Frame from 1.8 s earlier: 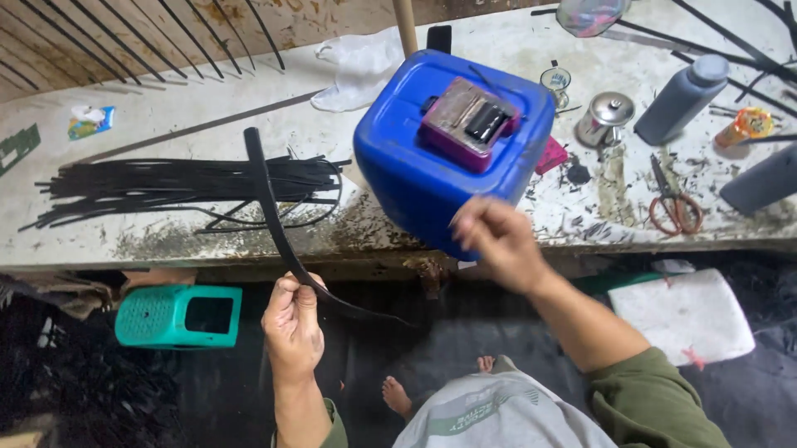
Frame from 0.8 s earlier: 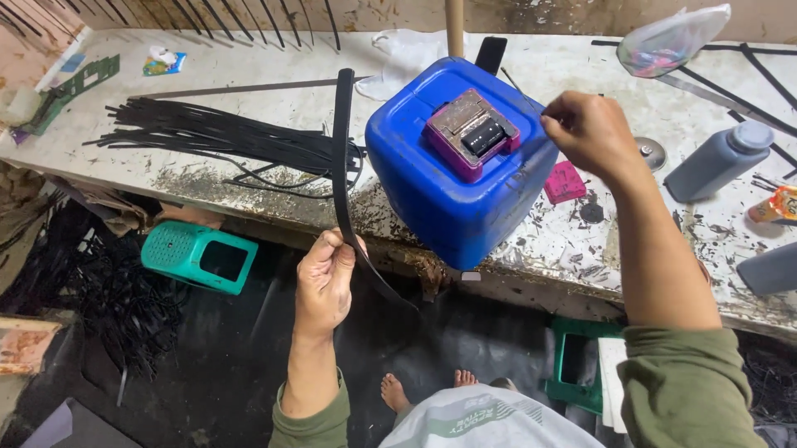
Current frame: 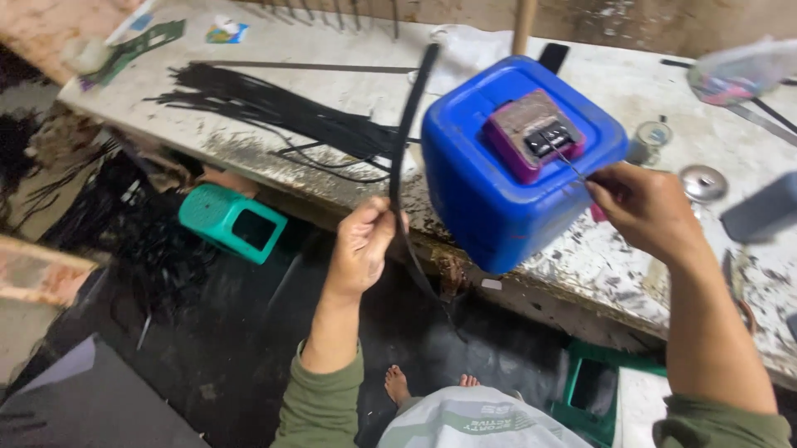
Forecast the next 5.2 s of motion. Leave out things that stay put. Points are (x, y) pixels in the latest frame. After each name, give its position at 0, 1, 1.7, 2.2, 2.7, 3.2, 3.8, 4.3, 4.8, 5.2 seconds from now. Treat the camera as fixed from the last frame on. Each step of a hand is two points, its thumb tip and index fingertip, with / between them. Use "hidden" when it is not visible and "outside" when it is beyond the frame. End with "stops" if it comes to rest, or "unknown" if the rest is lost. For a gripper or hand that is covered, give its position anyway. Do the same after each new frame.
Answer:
long black leather strap: (397, 212) (396, 201) (408, 200) (407, 202) (405, 204) (405, 203) (398, 201) (370, 186) (333, 150) (328, 147)
thin metal applicator rod: (575, 171) (586, 172) (478, 220) (462, 219) (454, 215) (451, 228) (446, 210) (459, 230) (577, 111) (584, 123)
left hand: (394, 213)/(408, 223) (395, 212)/(408, 214) (404, 205)/(411, 213) (403, 207)/(413, 209) (400, 206)/(408, 208) (401, 206)/(413, 210) (393, 208)/(398, 218) (366, 185)/(379, 199) (338, 152)/(352, 170) (332, 150)/(343, 166)
right hand: (593, 190)/(588, 182) (596, 180)/(592, 173) (520, 230)/(513, 224) (503, 225)/(493, 217) (494, 220)/(492, 213) (491, 230)/(491, 223) (489, 215)/(490, 206) (502, 232)/(499, 224) (585, 137)/(589, 132) (581, 143)/(586, 141)

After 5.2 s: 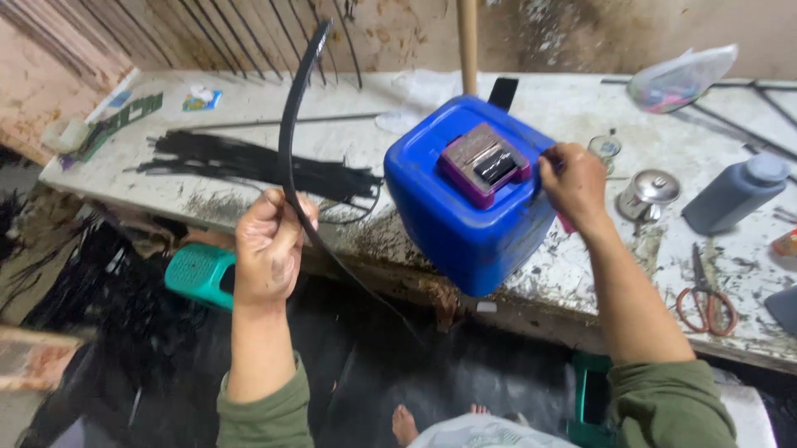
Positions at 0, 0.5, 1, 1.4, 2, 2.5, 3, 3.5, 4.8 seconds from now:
long black leather strap: (291, 199) (275, 188) (250, 204) (230, 222) (106, 289) (62, 338) (59, 342) (189, 322) (232, 321)
left hand: (295, 201)/(307, 215) (276, 193)/(292, 204) (244, 203)/(260, 209) (203, 211)/(217, 221) (62, 271)/(70, 271) outside outside/(6, 317) (169, 342)/(177, 330) (222, 329)/(221, 332)
right hand: (537, 162)/(542, 159) (371, 298)/(380, 261) (329, 304)/(339, 282) (346, 354)/(344, 344) (310, 326)/(303, 318) (254, 354)/(252, 353) (223, 352)/(221, 351) (210, 324)/(210, 327) (250, 317)/(253, 317)

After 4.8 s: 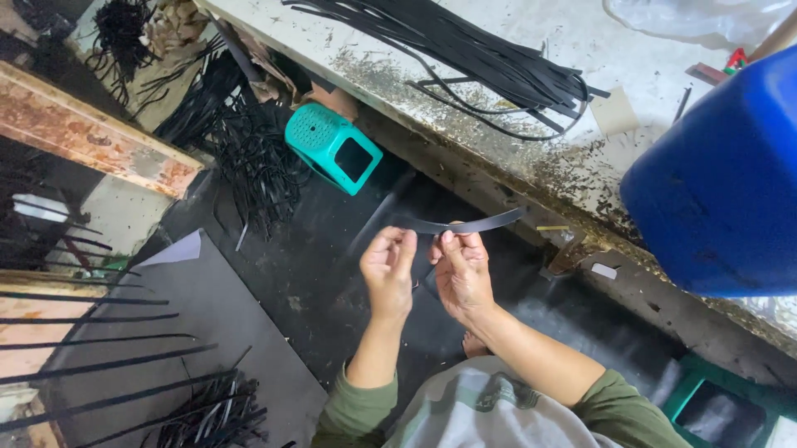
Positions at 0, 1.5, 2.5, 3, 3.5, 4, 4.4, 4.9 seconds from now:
long black leather strap: (423, 228) (417, 137) (488, 165) (504, 166) (512, 171) (581, 156) (590, 158) (588, 159)
thin metal applicator rod: outside outside outside outside outside outside outside (748, 247)
left hand: (411, 233)/(408, 234) (432, 168)/(442, 172) (514, 190)/(506, 200) (526, 188)/(517, 200) (537, 188)/(525, 198) (591, 182)/(602, 192) (611, 186)/(602, 188) (608, 188)/(599, 189)
right hand: (445, 231)/(447, 231) (614, 284)/(617, 279) outside outside outside outside (776, 209)/(764, 225) (721, 199)/(706, 216)

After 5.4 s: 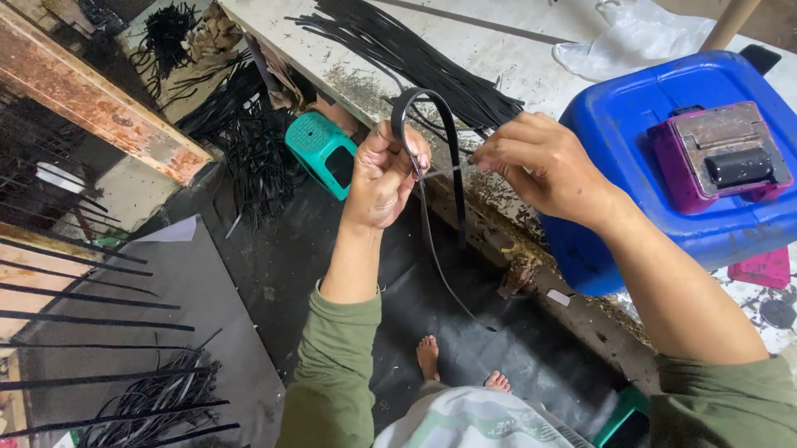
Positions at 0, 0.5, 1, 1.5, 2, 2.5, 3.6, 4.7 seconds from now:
long black leather strap: (398, 124) (394, 128) (392, 126) (389, 126) (380, 113) (378, 100) (410, 91) (378, 112)
thin metal applicator rod: (456, 168) (451, 179) (453, 168) (449, 175) (473, 196) (480, 220) outside (777, 170)
left hand: (413, 146)/(411, 150) (411, 150)/(407, 154) (409, 148)/(405, 152) (404, 147)/(402, 150) (395, 137)/(397, 142) (396, 126)/(399, 130) (429, 127)/(419, 127) (385, 128)/(397, 138)
right hand: (486, 159)/(478, 168) (479, 165)/(474, 170) (483, 161)/(478, 165) (478, 168)/(474, 170) (511, 187)/(500, 186) (523, 208)/(504, 209) outside (439, 259)/(434, 272)

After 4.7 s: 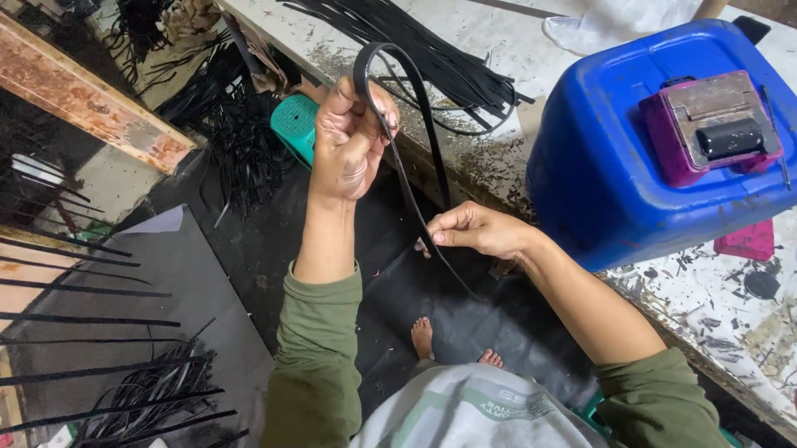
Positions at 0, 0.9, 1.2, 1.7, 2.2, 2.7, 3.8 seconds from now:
long black leather strap: (364, 87) (326, 88) (307, 90) (298, 142) (316, 136) (317, 111) (313, 93)
left hand: (371, 103)/(384, 114) (335, 100)/(339, 99) (307, 91)/(305, 91) (264, 111)/(276, 102) (293, 168)/(303, 162) (393, 264)/(370, 242) (350, 266)/(349, 249)
right hand: (431, 240)/(427, 254) (427, 225)/(435, 233) (419, 212)/(424, 220) (390, 187)/(394, 195) (328, 145)/(338, 149) (318, 111)/(321, 121) (325, 88)/(322, 99)

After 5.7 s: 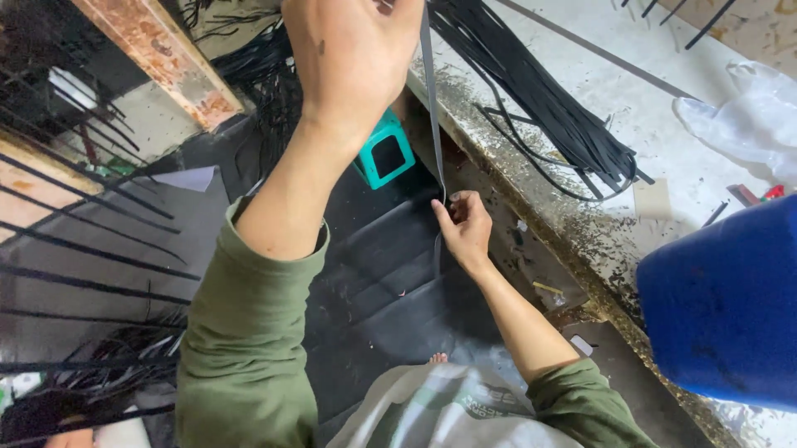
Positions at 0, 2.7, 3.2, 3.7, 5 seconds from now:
long black leather strap: (428, 62) outside outside outside outside
right hand: (436, 203)/(453, 203) outside unknown

